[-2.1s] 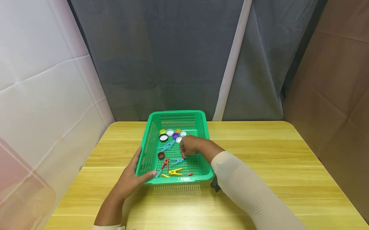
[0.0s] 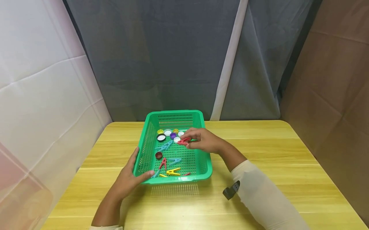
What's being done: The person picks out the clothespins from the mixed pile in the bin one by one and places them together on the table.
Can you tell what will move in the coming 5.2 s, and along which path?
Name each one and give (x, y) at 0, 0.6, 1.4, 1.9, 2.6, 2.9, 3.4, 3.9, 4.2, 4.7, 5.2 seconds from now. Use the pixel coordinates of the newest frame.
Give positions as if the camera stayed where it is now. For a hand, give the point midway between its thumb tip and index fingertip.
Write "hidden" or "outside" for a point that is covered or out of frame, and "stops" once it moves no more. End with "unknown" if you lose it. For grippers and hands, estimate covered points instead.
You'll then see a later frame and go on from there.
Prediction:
red clothespin: (184, 142) (193, 142) (220, 142) (222, 147) (219, 151) stops
right hand: (176, 142) (189, 139) (213, 137) (213, 142) (212, 145) (212, 146) (211, 144) (213, 150) stops

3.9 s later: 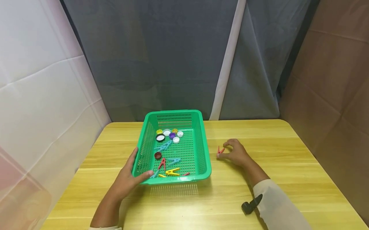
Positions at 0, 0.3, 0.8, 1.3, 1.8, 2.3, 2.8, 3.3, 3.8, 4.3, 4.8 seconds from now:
right hand: (212, 150) (212, 150) (211, 152) (211, 150) (210, 149) (210, 149) (210, 148) (213, 142) (205, 131) (188, 127) (166, 141)

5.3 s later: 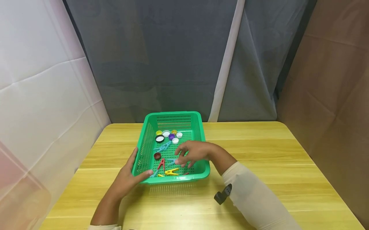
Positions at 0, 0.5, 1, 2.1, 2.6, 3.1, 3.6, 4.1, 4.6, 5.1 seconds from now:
red clothespin: (186, 174) (186, 174) hidden (175, 165) (176, 163) (178, 157) (184, 158) (191, 156) (201, 150) (215, 148)
right hand: (168, 159) (170, 168) (172, 170) (170, 160) (171, 160) (173, 157) (179, 155) (184, 152) (195, 147) (207, 144)

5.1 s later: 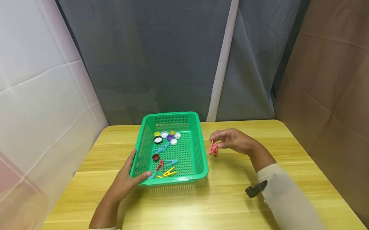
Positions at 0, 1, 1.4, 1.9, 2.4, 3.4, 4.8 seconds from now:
red clothespin: (213, 148) (227, 148) (225, 151) stops
right hand: (205, 145) (218, 144) (217, 145) (216, 147) (217, 143) (216, 151) (216, 151)

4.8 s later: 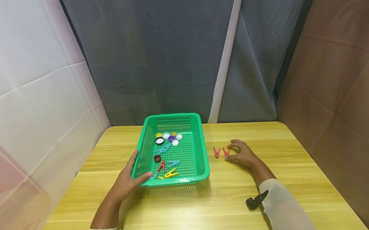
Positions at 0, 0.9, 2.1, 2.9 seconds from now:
right hand: (218, 153) (218, 151) (200, 134) (161, 140)

